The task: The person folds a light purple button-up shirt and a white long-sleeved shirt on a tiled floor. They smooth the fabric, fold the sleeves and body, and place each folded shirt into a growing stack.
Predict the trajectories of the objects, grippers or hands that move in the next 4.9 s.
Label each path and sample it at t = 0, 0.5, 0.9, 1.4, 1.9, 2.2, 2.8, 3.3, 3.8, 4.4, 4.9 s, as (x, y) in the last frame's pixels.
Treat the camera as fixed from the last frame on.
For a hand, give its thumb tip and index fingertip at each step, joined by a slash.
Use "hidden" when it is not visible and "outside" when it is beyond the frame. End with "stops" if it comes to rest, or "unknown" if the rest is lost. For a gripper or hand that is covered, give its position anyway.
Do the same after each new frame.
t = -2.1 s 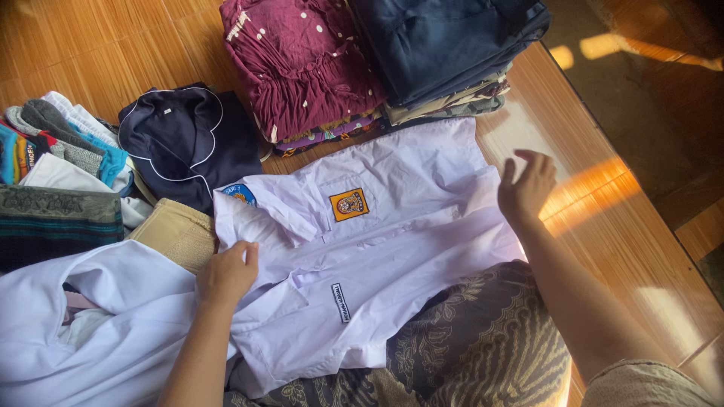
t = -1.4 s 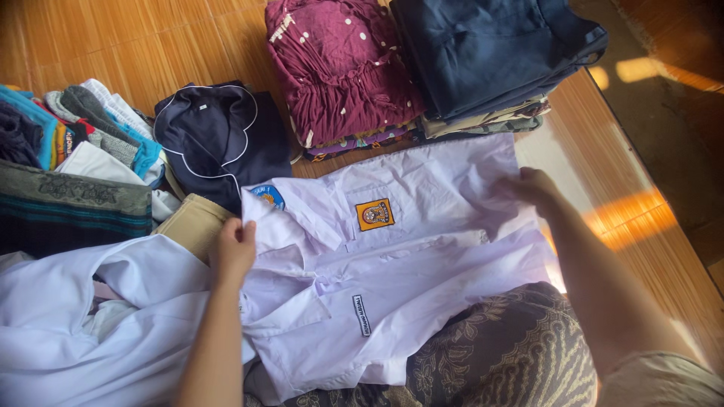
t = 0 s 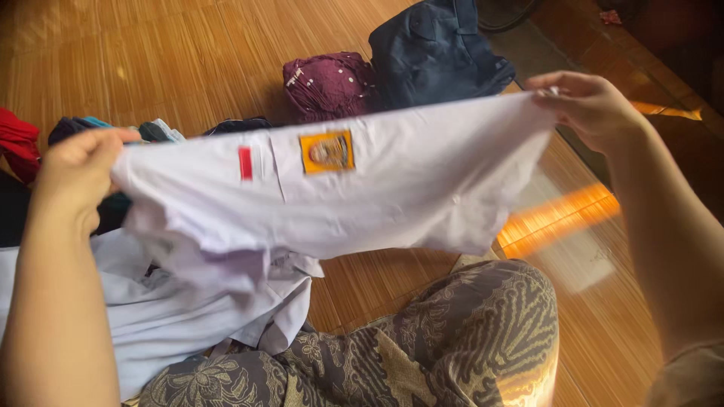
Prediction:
light purple button-up shirt: (328, 187) (294, 87) (356, 189) (353, 199) (352, 204) (351, 202) (357, 201) (350, 209) (344, 211) (341, 199) (338, 207)
left hand: (111, 126)/(127, 125) (30, 135)/(40, 120) (268, 268)/(276, 262) (265, 284)/(272, 271) (278, 287)/(278, 273) (382, 275)/(376, 245) (374, 266)/(366, 241) (303, 277)/(277, 256) (272, 278)/(245, 257) (310, 276)/(294, 257) (273, 239)/(280, 238)
right hand: (539, 96)/(532, 85) (629, 57)/(629, 47) (503, 207)/(498, 209) (494, 204)/(494, 201) (486, 222)/(479, 195) (481, 212)/(482, 192) (425, 232)/(426, 210) (433, 231)/(423, 203) (456, 205)/(459, 184) (322, 204)/(329, 204) (340, 257)/(327, 255)

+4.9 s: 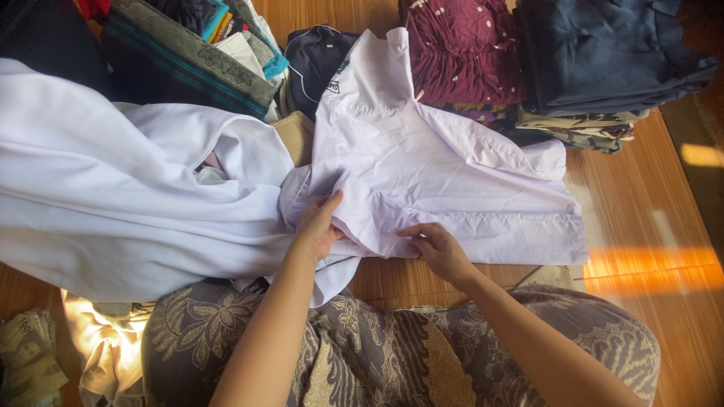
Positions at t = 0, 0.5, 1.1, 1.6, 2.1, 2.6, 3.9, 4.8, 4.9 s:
light purple button-up shirt: (424, 181) (424, 180) (423, 181) (421, 182) (420, 184) (417, 190) (416, 197) (420, 201) (421, 200)
left hand: (340, 191)/(342, 192) (334, 227)/(337, 182) (348, 199)/(343, 177) (358, 229)/(351, 205) (372, 246)/(361, 205) (335, 232)/(308, 206) (312, 252)/(318, 236) (404, 228)/(394, 194) (406, 227)/(395, 193)
right hand: (411, 237)/(397, 230) (405, 205)/(401, 193) (397, 219)/(399, 197) (393, 229)/(399, 199) (463, 222)/(468, 189) (535, 243)/(545, 226) (561, 250)/(565, 246) (564, 162)/(572, 160) (553, 165)/(566, 163)

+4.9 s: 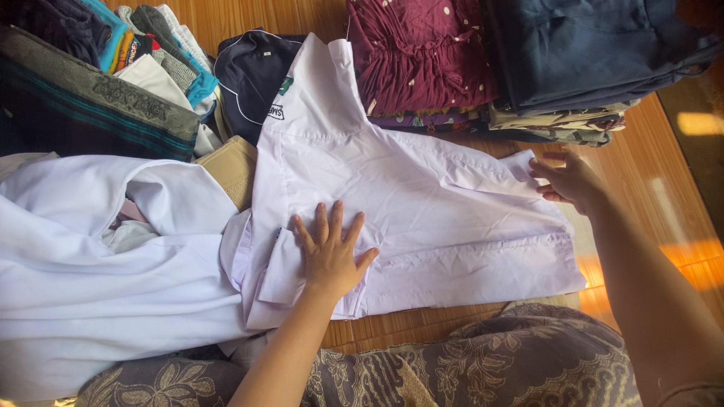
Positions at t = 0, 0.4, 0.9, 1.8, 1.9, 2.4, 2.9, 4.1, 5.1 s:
light purple button-up shirt: (393, 215) (397, 216) (402, 213) (404, 212) (399, 211) (396, 220) (395, 217) (403, 208) (405, 239)
left hand: (376, 252)/(360, 213) (375, 249)/(363, 209) (391, 248)/(377, 207) (407, 230)/(391, 188) (423, 230)/(417, 190) (380, 200)/(367, 161) (318, 171)/(296, 137) (288, 115)/(273, 95) (290, 255)/(302, 240)
right hand: (533, 164)/(548, 158) (537, 168)/(543, 153) (529, 172)/(555, 135) (560, 140)/(592, 120) (485, 180)/(505, 157) (504, 167)/(519, 145) (527, 168)/(554, 147) (585, 128)/(594, 125) (582, 194)/(582, 191)

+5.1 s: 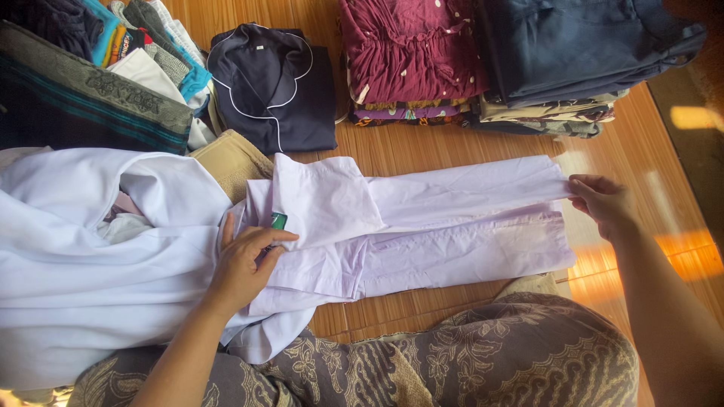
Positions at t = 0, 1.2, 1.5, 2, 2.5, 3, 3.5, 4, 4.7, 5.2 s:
light purple button-up shirt: (396, 232) (396, 231) (400, 229) (400, 234) (403, 239) (411, 238) (407, 221) (407, 225) (444, 231) (447, 231)
left hand: (280, 248)/(291, 234) (277, 210)/(273, 219) (266, 235)/(263, 237) (288, 257)/(271, 246) (291, 265)/(269, 227) (279, 207)/(275, 178) (295, 202)/(274, 157) (301, 234)/(289, 197) (336, 240)/(319, 233) (337, 221)/(326, 205)
right hand: (573, 184)/(573, 181) (576, 157)/(573, 159) (589, 158)/(596, 163) (555, 207)/(563, 206) (562, 215)/(580, 198) (568, 184)/(564, 176) (559, 170)/(561, 153) (539, 187)/(571, 179) (401, 213)/(401, 190) (413, 222)/(406, 210)

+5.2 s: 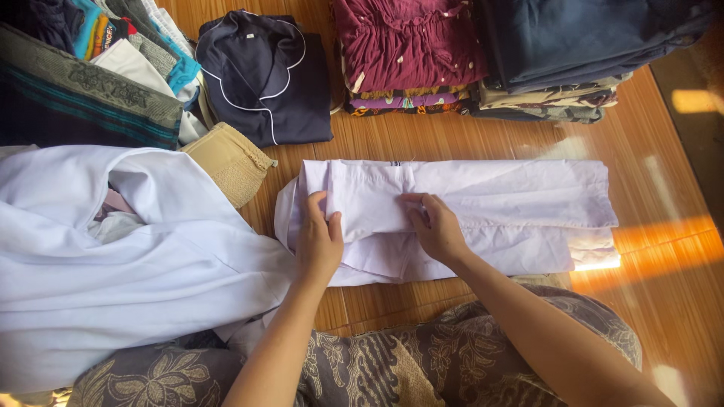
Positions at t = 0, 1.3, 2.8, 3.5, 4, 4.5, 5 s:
left hand: (336, 212)/(324, 196) (437, 230)/(421, 180) (406, 220)/(382, 165) (428, 248)/(418, 195) (397, 271)/(382, 218) (350, 238)/(337, 200) (303, 159)/(294, 161)
right hand: (413, 212)/(406, 199) (505, 187)/(523, 152) (436, 184)/(450, 142) (578, 200)/(630, 184) (582, 212)/(610, 216) (576, 213)/(604, 216) (589, 201)/(601, 210)

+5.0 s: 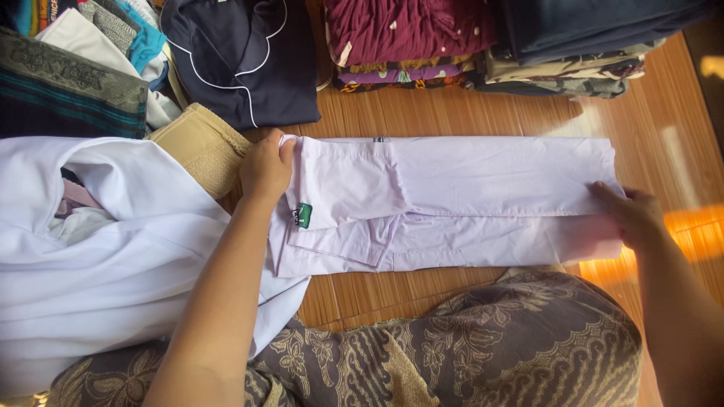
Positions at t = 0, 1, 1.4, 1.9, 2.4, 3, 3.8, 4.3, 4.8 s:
light purple button-up shirt: (441, 206) (442, 197) (441, 199) (438, 200) (438, 199) (433, 188) (431, 175) (439, 171) (432, 176)
left hand: (293, 140)/(284, 143) (329, 225)/(306, 212) (327, 220)/(314, 212) (344, 241)/(337, 237) (339, 230)/(334, 229) (319, 192)/(295, 175) (303, 174)/(294, 151) (413, 197)/(396, 156) (415, 206)/(394, 164)
right hand: (594, 187)/(605, 197) (512, 222)/(506, 207) (457, 224)/(440, 204) (422, 227)/(420, 204) (517, 237)/(516, 214) (599, 191)/(606, 186) (607, 171)/(624, 173) (421, 207)/(423, 164) (589, 183)/(617, 153)

